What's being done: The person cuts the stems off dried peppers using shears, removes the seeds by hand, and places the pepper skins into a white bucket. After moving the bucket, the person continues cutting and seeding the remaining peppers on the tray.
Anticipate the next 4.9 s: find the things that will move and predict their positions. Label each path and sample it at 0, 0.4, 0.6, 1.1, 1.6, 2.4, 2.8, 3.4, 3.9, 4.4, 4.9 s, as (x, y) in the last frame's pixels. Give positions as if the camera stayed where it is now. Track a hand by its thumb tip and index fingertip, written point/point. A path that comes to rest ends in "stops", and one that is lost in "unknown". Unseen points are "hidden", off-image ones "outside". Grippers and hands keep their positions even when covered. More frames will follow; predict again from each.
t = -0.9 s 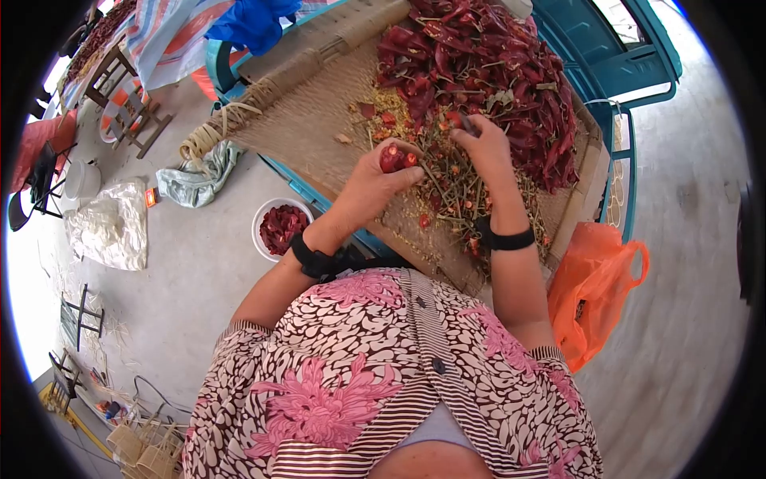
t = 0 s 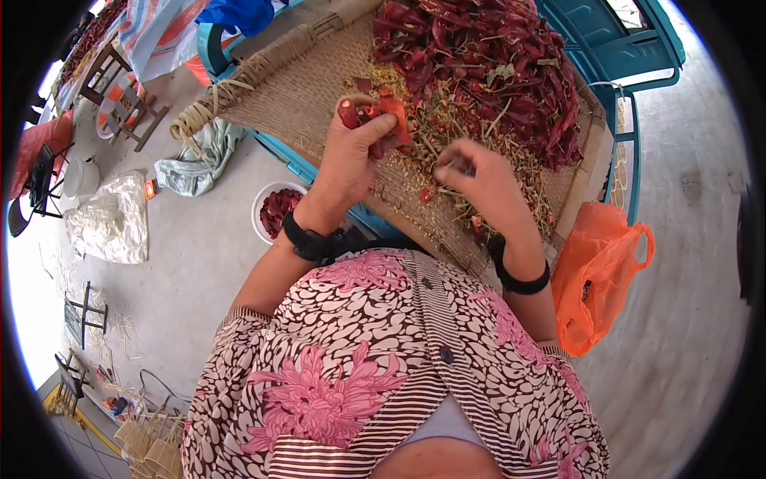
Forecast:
blue-handled shears: (456, 166) (470, 175) (491, 121) (442, 74) (454, 132) (452, 145) (440, 155) (474, 150) (497, 120) (496, 41) (504, 93)
bunch of trimmed red peppers: (363, 123) (367, 120) (371, 117) (370, 121) (381, 127) (399, 136) (403, 133) (409, 145) (401, 131) (391, 127) (393, 127)
slender dried red pepper: hidden hidden hidden (423, 79) (422, 140) (412, 134) (414, 142) (429, 144) hidden hidden hidden
left hand: (390, 118)/(380, 104) (388, 113)/(392, 99) (394, 110)/(393, 102) (395, 113)/(395, 105) (412, 123)/(418, 108) (431, 146)/(426, 129) (430, 147)/(429, 146) (442, 161)/(443, 144) (434, 148)/(426, 141) (420, 139)/(415, 142) (433, 132)/(421, 117)
right hand: (441, 176)/(446, 158) (467, 181)/(472, 174) (480, 126)/(488, 118) (430, 78)/(437, 71) (431, 140)/(434, 132) (426, 140)/(432, 126) (435, 146)/(435, 135) (469, 121)/(460, 126) (486, 116)/(490, 117) (495, 44)/(501, 34) (482, 83)/(473, 83)

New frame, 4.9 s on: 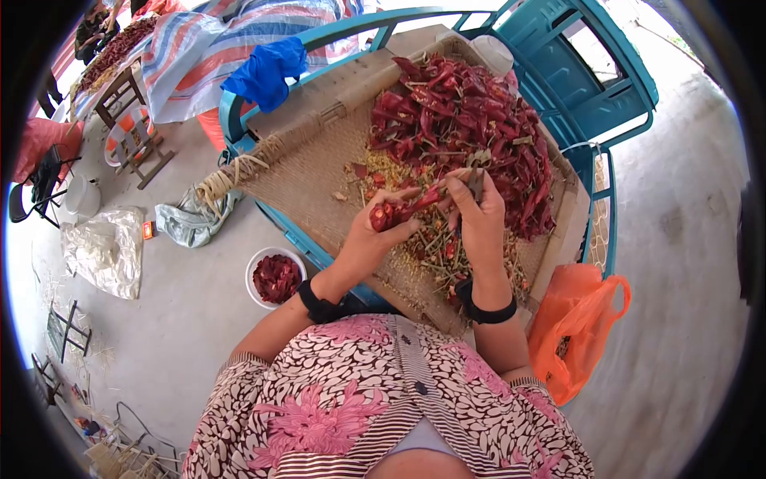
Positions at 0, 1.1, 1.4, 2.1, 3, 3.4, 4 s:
blue-handled shears: (475, 186) (453, 219) (441, 233) (447, 159) (422, 182) (438, 188) (459, 202)
bunch of trimmed red peppers: (385, 216) (392, 221) (390, 225) (372, 214) (359, 204) (358, 201) (362, 195)
slender dried red pepper: (423, 201) (410, 223) (415, 230) hidden hidden hidden hidden
broad dried red pepper: hidden hidden hidden hidden (393, 177) (401, 170) (401, 206)
left hand: (417, 221)/(408, 207) (422, 235)/(416, 231) (419, 246)/(416, 233) (402, 219)/(394, 218) (384, 200)/(380, 196) (378, 199)/(376, 192) (394, 198)/(393, 181)
right hand: (457, 179)/(451, 178) (432, 214)/(432, 215) (435, 212)/(431, 216) (439, 164)/(450, 156) (412, 185)/(428, 177) (425, 189)/(428, 180) (433, 200)/(431, 186)

